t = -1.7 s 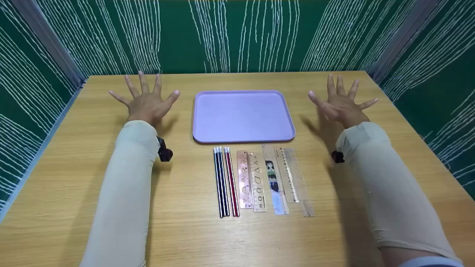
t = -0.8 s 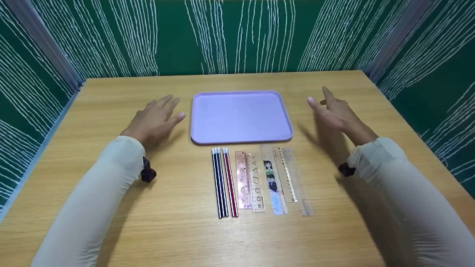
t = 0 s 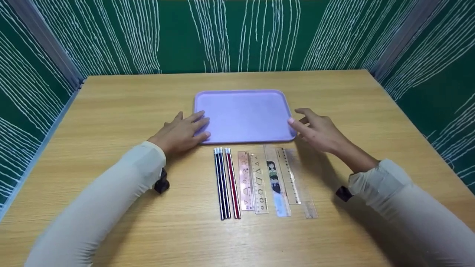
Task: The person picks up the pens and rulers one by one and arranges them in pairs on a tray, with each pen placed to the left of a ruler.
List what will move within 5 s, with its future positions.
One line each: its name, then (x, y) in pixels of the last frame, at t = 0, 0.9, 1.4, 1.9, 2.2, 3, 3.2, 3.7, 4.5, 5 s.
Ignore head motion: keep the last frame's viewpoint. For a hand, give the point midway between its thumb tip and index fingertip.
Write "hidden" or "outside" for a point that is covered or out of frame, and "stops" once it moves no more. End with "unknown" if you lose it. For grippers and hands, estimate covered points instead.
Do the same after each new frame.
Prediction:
red striped pencil: (235, 183) (235, 183) (235, 183) (235, 183) (235, 183) (235, 183) (236, 183) (239, 180) (239, 174) (241, 171)
right hand: (301, 113) (272, 142) (258, 152) (245, 161) (242, 166) (241, 172) (240, 174) (242, 172) (245, 164) (247, 159)

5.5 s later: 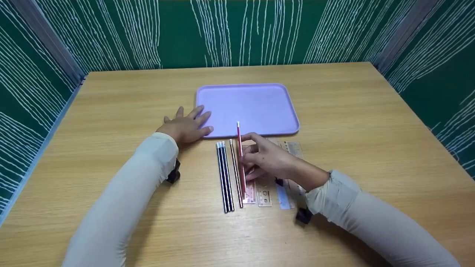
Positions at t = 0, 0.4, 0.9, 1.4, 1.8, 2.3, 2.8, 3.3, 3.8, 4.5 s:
red striped pencil: (242, 159) (242, 152) (242, 144) (239, 137) (236, 131) (232, 126) (227, 119) (224, 116) (221, 113) (217, 111)
right hand: (250, 148) (249, 143) (249, 135) (245, 129) (242, 123) (239, 118) (234, 111) (232, 108) (229, 106) (226, 103)

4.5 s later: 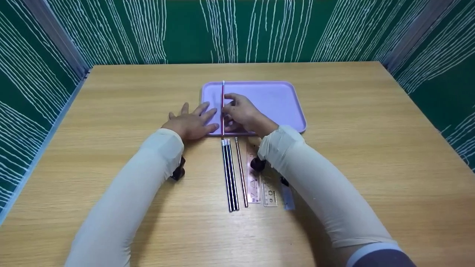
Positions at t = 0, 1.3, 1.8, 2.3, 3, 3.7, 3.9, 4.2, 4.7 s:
right hand: (232, 100) (230, 107) (228, 109) (234, 108) (242, 108) (263, 117) (271, 120) (285, 125) (296, 129)

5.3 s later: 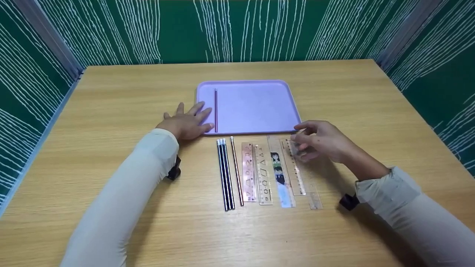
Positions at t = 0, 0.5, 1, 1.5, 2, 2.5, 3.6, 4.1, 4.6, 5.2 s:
clear plastic ruler: (307, 174) (307, 174) (307, 174) (307, 174) (307, 174) (307, 174) (311, 164) (307, 161) (299, 155) (289, 148)
right hand: (301, 133) (306, 138) (307, 145) (307, 150) (308, 151) (309, 151) (309, 146) (309, 140) (304, 141) (296, 130)

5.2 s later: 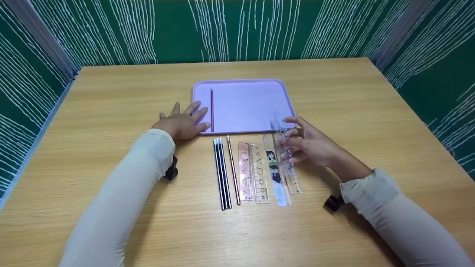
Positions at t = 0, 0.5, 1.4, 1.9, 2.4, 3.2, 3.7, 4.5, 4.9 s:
clear plastic ruler: (284, 147) (272, 138) (254, 130) (249, 123) (242, 116) (233, 111) (226, 110) (223, 107) (222, 107)
right hand: (292, 129) (281, 122) (263, 116) (257, 108) (251, 105) (243, 101) (236, 100) stops

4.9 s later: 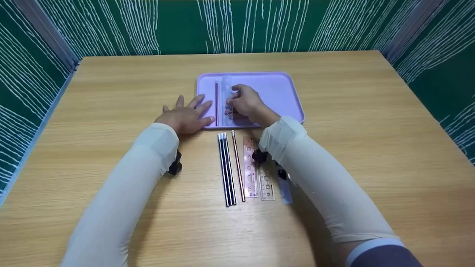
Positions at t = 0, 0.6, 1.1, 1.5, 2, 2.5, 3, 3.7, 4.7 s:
right hand: (239, 93) (237, 98) (236, 102) (237, 103) (239, 103) (241, 107) (243, 118) (242, 137) (245, 147)

